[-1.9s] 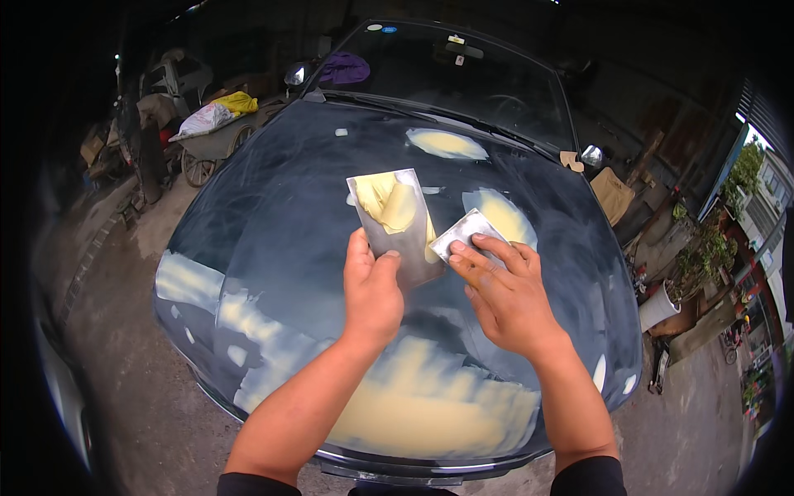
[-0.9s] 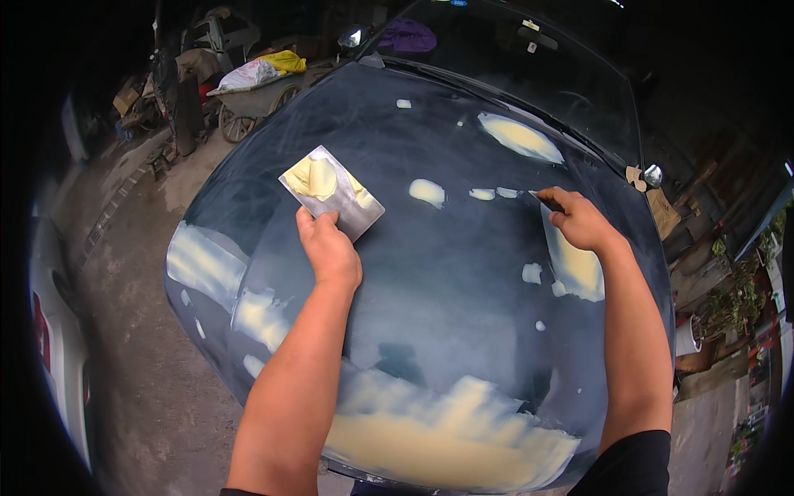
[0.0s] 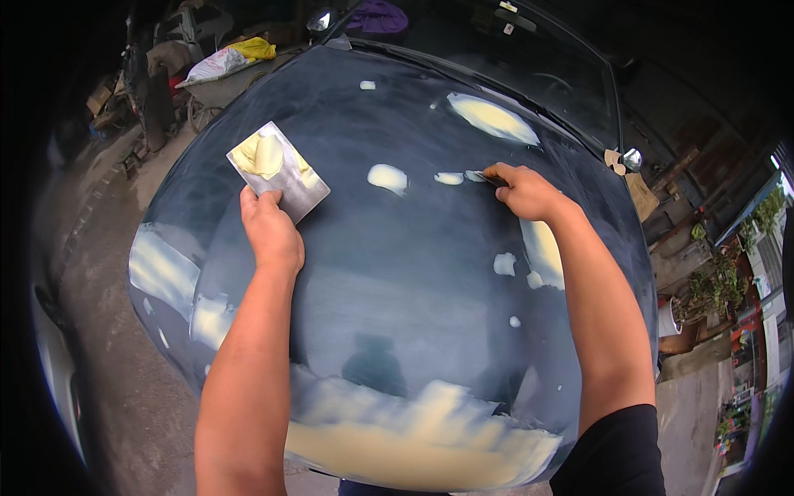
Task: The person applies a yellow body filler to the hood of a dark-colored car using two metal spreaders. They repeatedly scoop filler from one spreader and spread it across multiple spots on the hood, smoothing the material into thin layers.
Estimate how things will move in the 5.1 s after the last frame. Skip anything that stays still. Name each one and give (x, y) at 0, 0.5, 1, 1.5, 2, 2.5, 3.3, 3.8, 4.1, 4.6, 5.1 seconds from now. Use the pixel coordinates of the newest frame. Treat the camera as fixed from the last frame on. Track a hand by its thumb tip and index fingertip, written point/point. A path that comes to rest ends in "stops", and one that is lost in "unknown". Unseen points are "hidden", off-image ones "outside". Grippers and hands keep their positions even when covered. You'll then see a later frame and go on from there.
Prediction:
metal spreader: (278, 171) (278, 173) (280, 171) (292, 171) (552, 459) (584, 488) (597, 481) outside outside outside (543, 491)
metal spreader: (493, 180) (489, 191) (495, 197) (649, 363) outside (622, 485) outside (610, 495) outside (620, 469) (573, 475)
left hand: (273, 190)/(270, 173) (272, 191)/(268, 172) (275, 190)/(273, 172) (284, 186)/(284, 164) (535, 485)/(550, 454) outside/(582, 478) outside/(590, 469) outside outside/(557, 486) outside/(547, 482) outside/(525, 490)
right hand: (502, 191)/(490, 173) (503, 204)/(485, 188) (509, 206)/(491, 189) (640, 389)/(655, 351) outside outside/(638, 468) outside/(615, 467) outside/(650, 456) outside (604, 488)/(623, 467) outside/(568, 486)

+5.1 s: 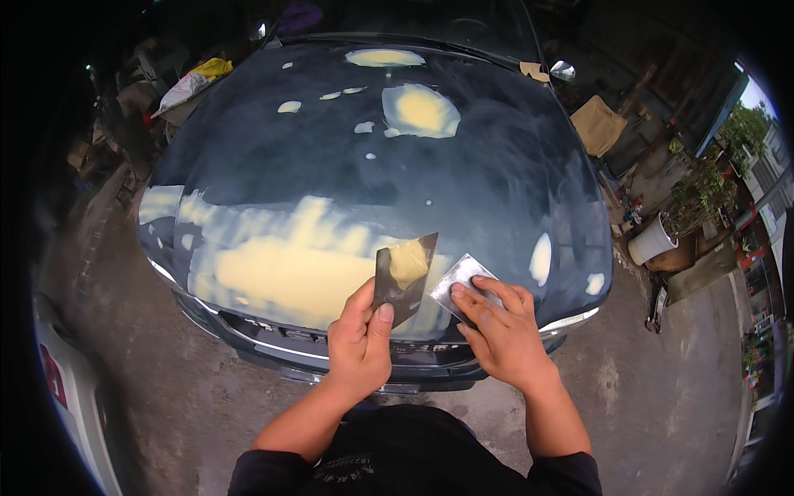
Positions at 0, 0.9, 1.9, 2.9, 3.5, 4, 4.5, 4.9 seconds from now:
metal spreader: (404, 278) (332, 313) (338, 313) (342, 316) (331, 314) stops
metal spreader: (464, 285) (439, 205) (451, 231) (462, 200) (469, 187) (416, 167) (430, 170) (412, 188)
left hand: (384, 309)/(380, 272) (312, 327)/(317, 300) (318, 324)/(322, 298) (323, 328)/(328, 302) (313, 326)/(317, 301) stops
right hand: (466, 327)/(456, 294) (456, 225)/(434, 201) (468, 254)/(448, 226) (475, 221)/(459, 192) (482, 203)/(465, 176) (436, 183)/(414, 164) (448, 183)/(428, 162) (429, 206)/(412, 184)

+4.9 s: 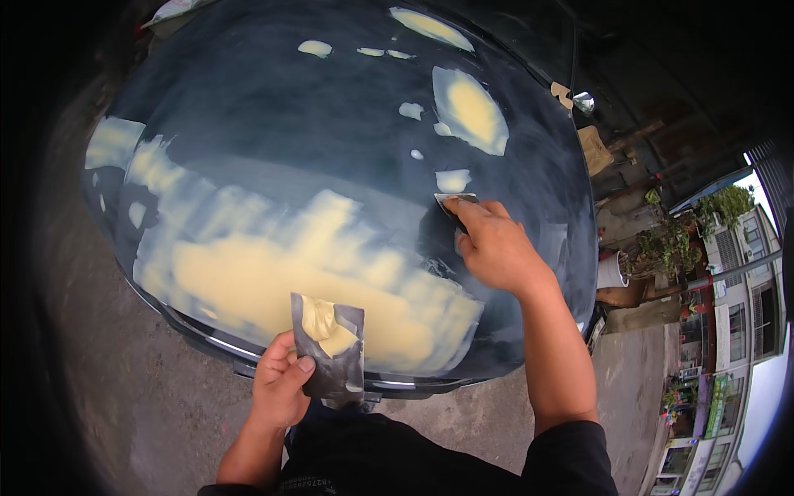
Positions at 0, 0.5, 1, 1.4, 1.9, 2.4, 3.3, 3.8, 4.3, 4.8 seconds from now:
metal spreader: (329, 345) (325, 347) (322, 342) (321, 345) (382, 311) (467, 369) (524, 390) (496, 411) (481, 428) (492, 388)
metal spreader: (453, 207) (430, 153) (458, 157) (427, 183) (442, 375) (500, 384) (501, 422) (552, 423) (511, 407) (513, 395)
left hand: (307, 362)/(310, 326) (303, 363)/(306, 331) (299, 359)/(301, 325) (300, 359)/(303, 324) (363, 334)/(359, 292) (447, 381)/(455, 344) (508, 424)/(520, 382) (464, 420)/(490, 406) (465, 426)/(480, 409) (476, 405)/(485, 376)
right hand: (469, 235)/(453, 201) (449, 178)/(427, 144) (473, 181)/(457, 145) (448, 214)/(427, 179) (435, 416)/(441, 391) (499, 411)/(506, 387) (509, 425)/(534, 391) (555, 436)/(587, 411) (509, 428)/(517, 399) (495, 426)/(508, 407)

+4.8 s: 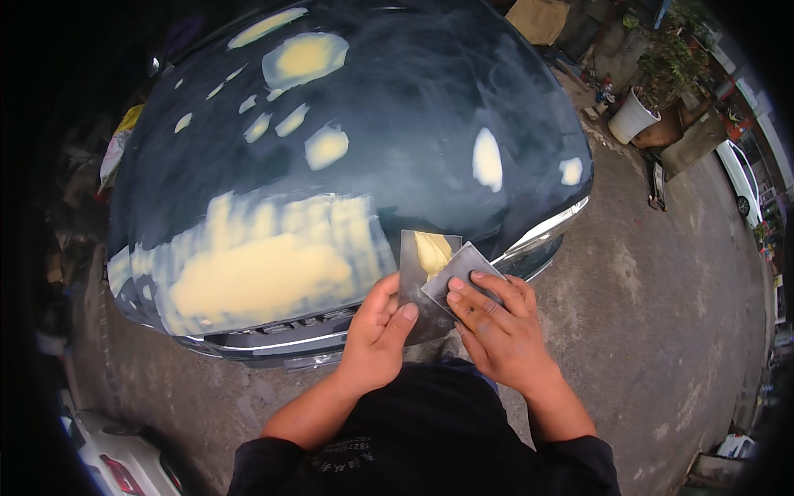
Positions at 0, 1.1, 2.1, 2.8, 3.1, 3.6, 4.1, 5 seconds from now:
metal spreader: (426, 280) (388, 297) (390, 303) (392, 295) stops
metal spreader: (462, 280) (458, 173) (495, 138) (479, 191) (486, 181) (461, 176) (453, 131) (470, 152)
left hand: (409, 306)/(411, 269) (369, 315)/(372, 283) (370, 319)/(374, 289) (374, 311)/(377, 281) stops
right hand: (465, 326)/(451, 297) (477, 193)/(459, 164) (504, 151)/(491, 127) (487, 217)/(474, 187) (492, 208)/(480, 174) (470, 203)/(456, 170) (469, 153)/(454, 129) (483, 166)/(467, 142)

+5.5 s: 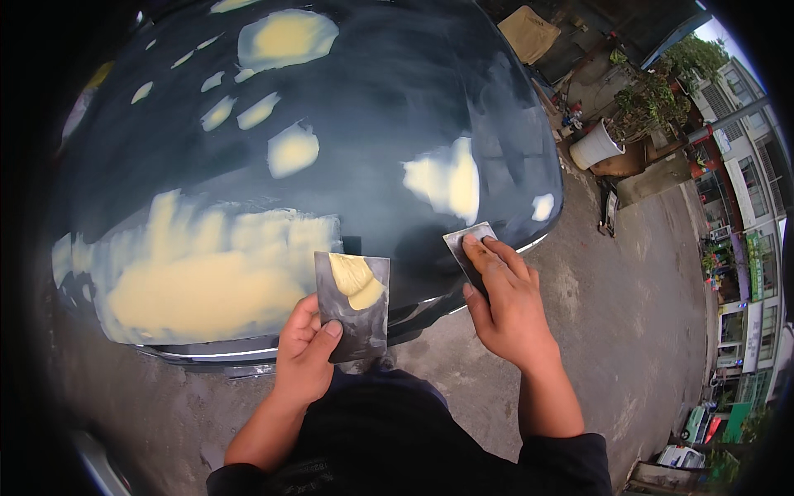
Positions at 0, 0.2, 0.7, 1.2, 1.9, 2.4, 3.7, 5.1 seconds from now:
metal spreader: (352, 304) (368, 291) (346, 276) (349, 306) (345, 296) (376, 289) (322, 286) (337, 292)
metal spreader: (471, 253) (441, 266) (468, 237) (469, 138) (464, 236) (461, 285) (448, 226) (481, 217)
left hand: (339, 324)/(339, 287) (350, 312)/(350, 275) (337, 322)/(330, 279) (329, 331)/(330, 292) (325, 318)/(325, 278) (357, 310)/(354, 272) (306, 313)/(299, 263) (322, 317)/(316, 271)
right hand: (473, 293)/(467, 248) (450, 318)/(436, 281) (474, 271)/(463, 231) (477, 154)/(463, 130) (465, 268)/(458, 229) (452, 330)/(447, 289) (453, 260)/(442, 218) (482, 253)/(473, 214)

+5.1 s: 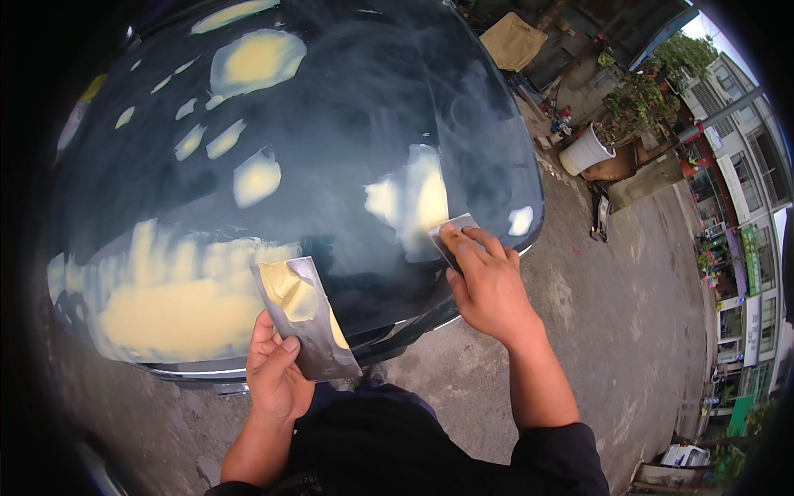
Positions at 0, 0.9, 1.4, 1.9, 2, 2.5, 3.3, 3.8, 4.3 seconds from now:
metal spreader: (305, 317) (352, 314) (402, 318) (366, 288) (364, 285) (361, 288) (364, 266) (335, 259) (323, 269)
metal spreader: (454, 238) (462, 285) (489, 327) (487, 261) (488, 216) (455, 173) (455, 224) (471, 143) (434, 209)
left hand: (291, 342)/(285, 296) (336, 340)/(329, 296) (399, 349)/(371, 298) (364, 327)/(338, 283) (359, 325)/(336, 281) (350, 319)/(339, 277) (350, 293)/(338, 252) (325, 301)/(307, 244) (310, 304)/(297, 252)
right hand: (456, 275)/(445, 235) (465, 317)/(455, 281) (479, 359)/(481, 321) (487, 296)/(483, 253) (491, 244)/(488, 203) (470, 196)/(452, 165) (465, 269)/(443, 219) (478, 163)/(471, 132) (442, 241)/(429, 201)

